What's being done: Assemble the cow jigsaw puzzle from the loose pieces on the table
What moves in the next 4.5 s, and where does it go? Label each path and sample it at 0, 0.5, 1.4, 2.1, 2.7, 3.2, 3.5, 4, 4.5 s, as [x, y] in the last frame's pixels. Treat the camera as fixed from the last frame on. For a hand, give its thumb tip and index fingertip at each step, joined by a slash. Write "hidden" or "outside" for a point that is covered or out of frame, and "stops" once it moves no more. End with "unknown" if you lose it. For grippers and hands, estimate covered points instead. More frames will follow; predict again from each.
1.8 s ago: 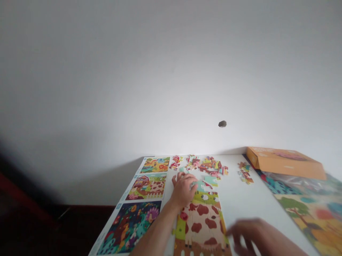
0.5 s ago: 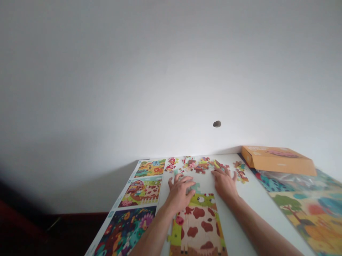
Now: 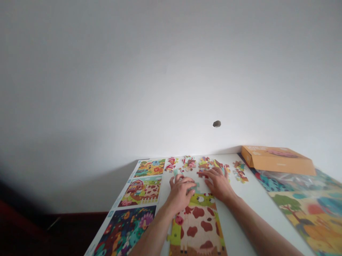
red barn puzzle piece: [202, 174] [203, 178] [197, 177] [197, 181] [196, 179] stops
left hand: [193, 191]/[199, 187] [192, 192]/[200, 187] [191, 192]/[195, 174] [191, 186]/[194, 178] [191, 183]/[192, 175] [191, 183]/[190, 176] [190, 183]/[190, 177] [192, 184]/[190, 179] [192, 184]/[190, 180]
right hand: [207, 181]/[201, 174] [206, 181]/[202, 177] [204, 179]/[201, 179] [203, 182]/[199, 174] [203, 183]/[199, 170] [201, 185]/[199, 170] stops

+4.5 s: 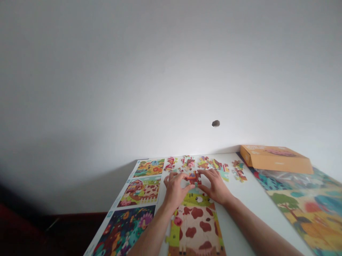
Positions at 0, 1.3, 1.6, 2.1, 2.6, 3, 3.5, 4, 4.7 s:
left hand: [191, 184]/[189, 179] [190, 182]/[188, 180] [191, 183]/[188, 179] [191, 184]/[189, 179] [191, 183]/[189, 179] [191, 182]/[189, 179] [191, 183]/[189, 179] [187, 181]/[188, 174] [184, 181]/[188, 175]

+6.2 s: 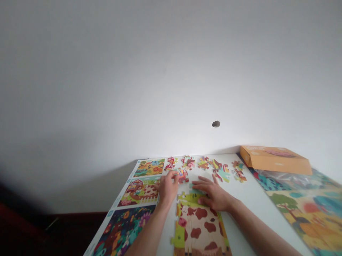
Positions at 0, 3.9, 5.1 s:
left hand: [177, 176]/[178, 175] [183, 175]/[184, 175] [181, 176]/[181, 175]
right hand: [200, 202]/[192, 188] [229, 216]/[225, 207] [197, 198]/[195, 183]

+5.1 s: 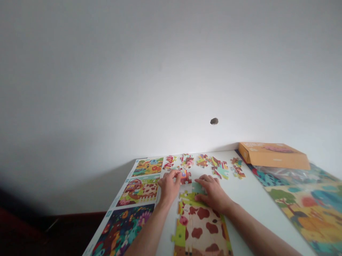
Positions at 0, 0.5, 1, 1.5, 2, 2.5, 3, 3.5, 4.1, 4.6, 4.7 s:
red barn puzzle piece: [185, 176] [187, 176] [187, 177] [192, 179] [185, 173] [185, 178] [182, 176] hidden hidden hidden hidden
pink and maroon puzzle piece: [189, 161] [189, 161] [189, 161] [189, 161] [189, 161] [189, 161] [188, 162] [187, 162] [193, 174] [192, 178] [192, 181]
left hand: [179, 174]/[180, 174] [181, 174]/[182, 173] [182, 175]/[183, 174] [186, 177]/[188, 174] [180, 176]/[181, 171] [185, 182]/[185, 178] [196, 196]/[199, 186] [195, 193]/[197, 185] [191, 184]/[191, 170] [188, 175]/[187, 172] [188, 175]/[187, 176]
right hand: [196, 196]/[194, 181] [195, 199]/[193, 183] [195, 199]/[192, 183] [199, 180]/[199, 185] [202, 184]/[199, 180] [203, 184]/[200, 181] [184, 169]/[183, 166] [186, 167]/[189, 163] [200, 176]/[200, 179] [199, 184]/[198, 185] [198, 188]/[197, 189]

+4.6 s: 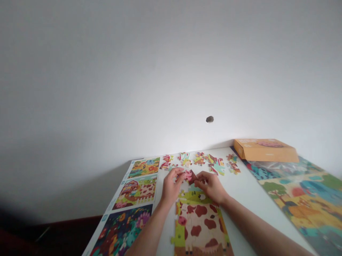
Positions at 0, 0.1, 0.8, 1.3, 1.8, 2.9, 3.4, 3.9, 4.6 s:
pink and maroon puzzle piece: [189, 176] [190, 179] [182, 173] [183, 171] hidden hidden [184, 170] [184, 170] [187, 170]
light blue puzzle piece with red edge: [219, 169] [219, 169] [216, 167] [213, 169] [193, 177] [188, 175] [186, 176] [184, 177] [183, 179]
left hand: [185, 174]/[184, 171] [185, 174]/[185, 175] [177, 178]/[177, 168] [180, 178]/[181, 168] [192, 187]/[190, 169] [183, 176]/[183, 170] unknown
right hand: [196, 182]/[195, 183] [195, 186]/[195, 187] [215, 170]/[219, 163] [210, 167]/[210, 166] [198, 178]/[195, 171] [198, 182]/[195, 171] [200, 190]/[192, 178] [199, 190]/[193, 180] [206, 175]/[206, 167]

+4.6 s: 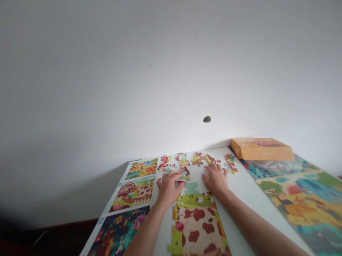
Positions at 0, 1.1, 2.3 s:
left hand: [181, 183]/[184, 177] [173, 181]/[174, 171] [183, 183]/[186, 175]
right hand: [203, 175]/[203, 167] [195, 180]/[190, 173] [194, 180]/[194, 169]

